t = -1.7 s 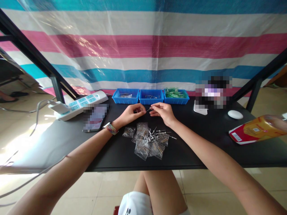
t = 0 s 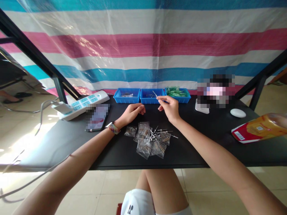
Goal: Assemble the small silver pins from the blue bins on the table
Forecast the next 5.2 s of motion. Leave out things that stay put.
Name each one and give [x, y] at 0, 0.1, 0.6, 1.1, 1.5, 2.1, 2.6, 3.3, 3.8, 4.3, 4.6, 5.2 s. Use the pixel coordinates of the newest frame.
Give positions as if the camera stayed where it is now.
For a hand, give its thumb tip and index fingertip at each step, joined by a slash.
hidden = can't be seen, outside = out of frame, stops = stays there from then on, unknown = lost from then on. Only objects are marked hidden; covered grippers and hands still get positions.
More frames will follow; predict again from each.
small silver pin: hidden hidden [154, 131] [152, 128] [151, 112] [148, 110] [148, 109] [151, 103] hidden hidden hidden hidden
small silver pin: hidden hidden hidden hidden [169, 130] [169, 130] [169, 130] [169, 130] [169, 130] [165, 129] [164, 126] [151, 110]
left hand: [146, 106]/[145, 113] [146, 105]/[145, 113] [145, 106]/[145, 113] [146, 106]/[145, 114] [147, 108]/[146, 111] [146, 111]/[145, 112] [146, 108]/[144, 111] [146, 106]/[145, 112] [146, 107]/[145, 113] [146, 108]/[145, 113] [145, 108]/[145, 113] [148, 112]/[146, 113]
right hand: [157, 100]/[157, 100] [158, 101]/[156, 99] [156, 132]/[155, 130] [154, 126]/[153, 126] [152, 109]/[152, 108] [149, 108]/[151, 108] [149, 107]/[152, 110] [154, 103]/[156, 104] [159, 111]/[159, 112] [167, 130]/[165, 131] [161, 125]/[159, 125] [152, 110]/[154, 110]

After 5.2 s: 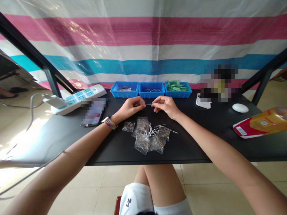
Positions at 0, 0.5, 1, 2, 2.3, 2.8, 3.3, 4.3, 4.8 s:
small silver pin: [162, 125] [162, 125] [162, 125] [162, 125] [158, 126] [151, 105] stops
right hand: [151, 104]/[153, 104] [150, 104]/[154, 105] [150, 104]/[153, 104] [161, 120]/[160, 119] [161, 126]/[160, 127] [153, 105]/[153, 104] [152, 103]/[153, 105] [151, 102]/[153, 106] [152, 106]/[154, 104]

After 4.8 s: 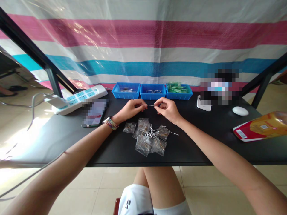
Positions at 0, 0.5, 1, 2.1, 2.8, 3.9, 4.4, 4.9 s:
small silver pin: [160, 127] [160, 127] [159, 127] [151, 108] [151, 107] hidden hidden hidden
clear bag of pins: [143, 124] [143, 124] [143, 124] [143, 124] [143, 124] [143, 124] [143, 122] [150, 108]
left hand: [148, 106]/[146, 110] [147, 106]/[145, 107] [147, 107]/[146, 108] [149, 108]/[146, 110] [149, 109]/[146, 110] [147, 103]/[146, 109] [146, 103]/[146, 108] [149, 108]/[150, 105]
right hand: [154, 108]/[155, 106] [163, 96]/[161, 92] [160, 123]/[159, 124] [153, 109]/[154, 107] [153, 105]/[155, 108] [151, 118]/[146, 119] [147, 121]/[146, 119] [154, 104]/[154, 103]

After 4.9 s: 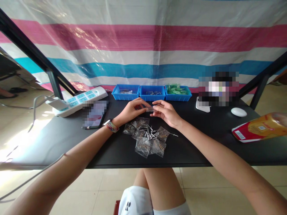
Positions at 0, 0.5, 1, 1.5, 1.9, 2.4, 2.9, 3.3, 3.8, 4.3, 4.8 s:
clear bag of pins: [149, 109] [150, 106] [142, 95] [128, 92] [128, 92] [128, 92] [128, 92] hidden hidden hidden hidden
clear bag of pins: [138, 124] [138, 124] [138, 124] [141, 122] [150, 108] [149, 107] [150, 105] [129, 89] [128, 92] stops
clear bag of pins: [144, 122] [144, 122] [144, 122] [144, 122] [144, 122] [144, 122] [144, 122] [148, 121] [150, 114] [152, 108] [149, 108]
left hand: [149, 109]/[150, 107] [146, 108]/[148, 104] [141, 97]/[139, 99] [128, 91]/[127, 87] [146, 110]/[151, 100] [149, 109]/[149, 107] [145, 105]/[148, 103] [129, 90]/[126, 88] [126, 91]/[125, 87] [147, 110]/[152, 104] [147, 107]/[149, 106]
right hand: [154, 106]/[154, 104] [152, 106]/[153, 109] [149, 114]/[145, 114] [145, 122]/[141, 123] [153, 106]/[152, 105] [149, 109]/[151, 109] [154, 106]/[152, 107] [157, 120]/[148, 121] [153, 114]/[150, 115] [154, 106]/[153, 100] [152, 106]/[152, 109]

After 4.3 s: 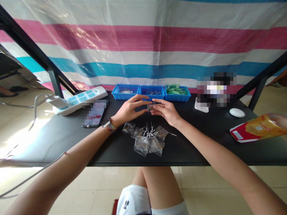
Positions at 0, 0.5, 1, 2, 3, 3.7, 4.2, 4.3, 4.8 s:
clear bag of pins: [151, 107] [148, 107] [149, 109] [128, 91] [128, 91] hidden hidden hidden hidden
clear bag of pins: [161, 133] [161, 133] [161, 133] [160, 129] [151, 108] [128, 90] stops
small clear bag of metal parts: [129, 128] [129, 128] [129, 128] [129, 128] [129, 128] [129, 128] [126, 129] [127, 127] [133, 118]
left hand: [146, 109]/[151, 103] [146, 106]/[148, 106] [145, 107]/[147, 107] [127, 91]/[128, 92] [148, 109]/[147, 110] [128, 90]/[127, 88] [128, 93]/[127, 89] [128, 94]/[128, 90] [131, 96]/[132, 93]
right hand: [152, 106]/[152, 100] [151, 106]/[151, 108] [150, 106]/[151, 110] [161, 126]/[162, 125] [152, 106]/[153, 110] [143, 136]/[140, 132] [131, 148]/[126, 136] [131, 146]/[126, 133] [138, 127]/[131, 117]

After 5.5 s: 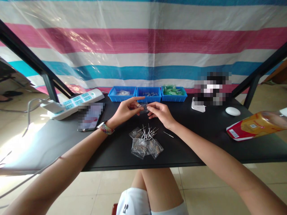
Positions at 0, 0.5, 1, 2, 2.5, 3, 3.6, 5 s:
small clear bag of metal parts: [143, 108] [144, 110] [123, 93] stops
clear bag of pins: [135, 134] [135, 134] [135, 134] [142, 114] [147, 108] [143, 112] [143, 115] [146, 113]
left hand: [145, 109]/[145, 100] [144, 110]/[147, 108] [125, 93]/[122, 92] [122, 94]/[124, 91] [133, 101]/[134, 92] [143, 108]/[143, 108] [142, 120]/[147, 116] [146, 114]/[150, 108]
right hand: [146, 108]/[147, 108] [149, 107]/[149, 102] [140, 133]/[134, 134] [145, 115]/[144, 110] [150, 108]/[150, 102] [148, 108]/[147, 106] [149, 110]/[149, 109] [145, 111]/[146, 100]

